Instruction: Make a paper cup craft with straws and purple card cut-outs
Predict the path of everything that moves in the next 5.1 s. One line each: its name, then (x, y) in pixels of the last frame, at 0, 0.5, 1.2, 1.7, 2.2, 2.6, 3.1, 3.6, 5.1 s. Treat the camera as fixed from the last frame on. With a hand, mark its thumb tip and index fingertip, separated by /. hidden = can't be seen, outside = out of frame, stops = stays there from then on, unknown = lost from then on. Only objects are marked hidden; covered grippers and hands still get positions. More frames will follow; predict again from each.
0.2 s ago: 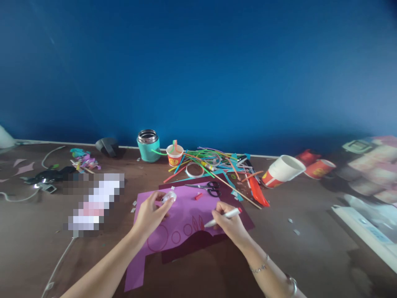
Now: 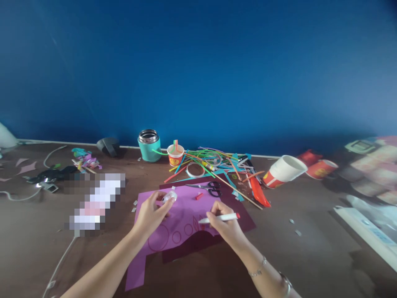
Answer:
white marker with red end: (220, 219) (216, 220) (216, 220) (217, 220) (216, 219) (215, 219) (215, 220) (220, 214) (210, 218)
right hand: (208, 213)/(216, 220) (205, 217)/(213, 223) (206, 217)/(213, 222) (206, 216)/(213, 222) (206, 215)/(213, 221) (204, 213)/(212, 221) (205, 216)/(212, 223) (210, 205)/(216, 216) (198, 211)/(207, 220)

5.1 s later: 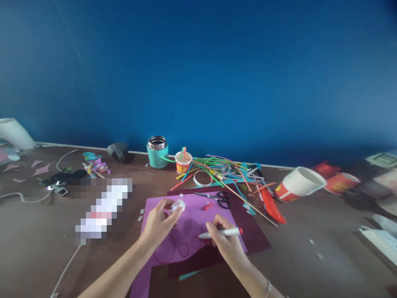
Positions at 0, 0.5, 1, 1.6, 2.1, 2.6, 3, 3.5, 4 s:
right hand: (207, 224)/(217, 234) (204, 230)/(210, 238) (207, 226)/(212, 234) (206, 229)/(217, 237) (206, 230)/(215, 238) (205, 231)/(214, 239) (208, 230)/(217, 237) stops

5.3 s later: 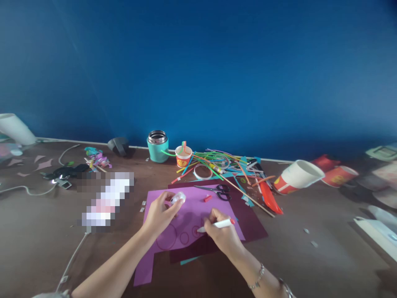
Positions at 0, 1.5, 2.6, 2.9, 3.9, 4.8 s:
white marker with red end: (216, 225) (206, 233) stops
right hand: (206, 220)/(216, 227) (194, 228)/(203, 235) stops

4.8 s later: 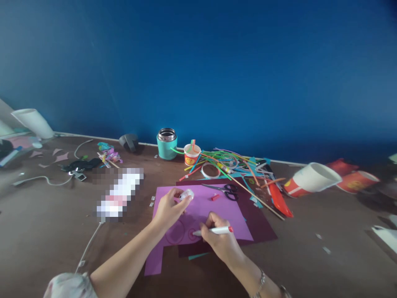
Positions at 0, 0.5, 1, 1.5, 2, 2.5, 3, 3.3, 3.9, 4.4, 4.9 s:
white marker with red end: (213, 231) (212, 231) (232, 217) (219, 216) (223, 207) (270, 219) (279, 221) (290, 224) (211, 252) (234, 209) (220, 219)
small clear plastic cap: (187, 195) (187, 196) (185, 189) (186, 192) (188, 192) (200, 191) (199, 185) (199, 183) (193, 183) (195, 184) (195, 186)
purple card sheet: (197, 217) (197, 217) (202, 216) (203, 216) (205, 215) (217, 216) (214, 214) (221, 218) (220, 217) (221, 213) (221, 213)
dark maroon card sheet: (257, 225) (257, 225) (263, 222) (263, 223) (263, 222) (244, 240) (236, 241) (241, 246) (253, 246) (234, 246) (264, 245)
black-handled scissors: (225, 190) (225, 190) (228, 189) (227, 189) (230, 189) (239, 193) (238, 195) (242, 195) (243, 194) (245, 192) (245, 192)
red marker cap: (215, 198) (215, 198) (219, 197) (220, 197) (227, 197) (233, 197) (231, 199) (237, 200) (238, 199) (240, 196) (240, 196)
left hand: (191, 196)/(186, 197) (191, 195)/(186, 197) (188, 189)/(186, 190) (189, 190)/(185, 194) (190, 191)/(189, 192) (201, 191)/(200, 193) (200, 186)/(199, 188) (200, 181)/(200, 185) (191, 179)/(194, 184) (193, 181)/(197, 185) (191, 183)/(196, 187)
right hand: (201, 225)/(210, 233) (202, 226)/(209, 233) (220, 207)/(227, 219) (206, 209)/(213, 219) (214, 195)/(208, 201) (253, 212)/(252, 208) (263, 214)/(261, 211) (268, 213)/(268, 212) (211, 247)/(200, 234) (223, 204)/(222, 203) (209, 213)/(214, 220)

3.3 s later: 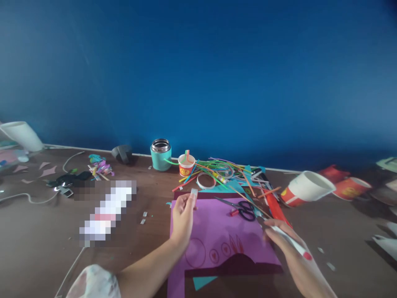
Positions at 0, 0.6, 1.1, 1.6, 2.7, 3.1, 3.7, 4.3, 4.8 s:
white marker with red end: (290, 239) (208, 275) (231, 223) (217, 236) (215, 240) (217, 240) (218, 240) (216, 240) (214, 240)
dark maroon card sheet: (241, 267) (252, 267) (232, 267) (266, 266) stops
left hand: (194, 194)/(195, 197) (186, 191)/(189, 197) (187, 194)/(192, 198) stops
right hand: (266, 227)/(266, 225) (208, 269)/(196, 254) (220, 219)/(218, 217) (205, 229)/(210, 237) (202, 233)/(211, 241) (204, 231)/(212, 239) (207, 234)/(214, 240) (205, 234)/(212, 240) (203, 232)/(212, 240)

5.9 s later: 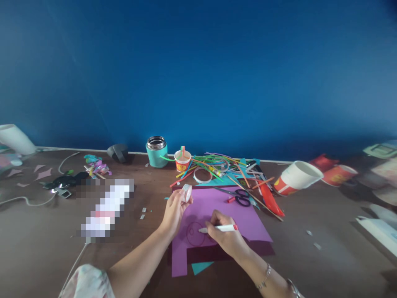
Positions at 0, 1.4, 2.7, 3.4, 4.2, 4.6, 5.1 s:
white marker with red end: (219, 228) (221, 229) (222, 223) (223, 221) (218, 226) (218, 225) (225, 220)
right hand: (207, 224)/(214, 230) (211, 224)/(217, 230) (210, 214)/(217, 224) (211, 213)/(218, 221) (207, 221)/(215, 228) (207, 220)/(214, 226) (212, 213)/(219, 220)

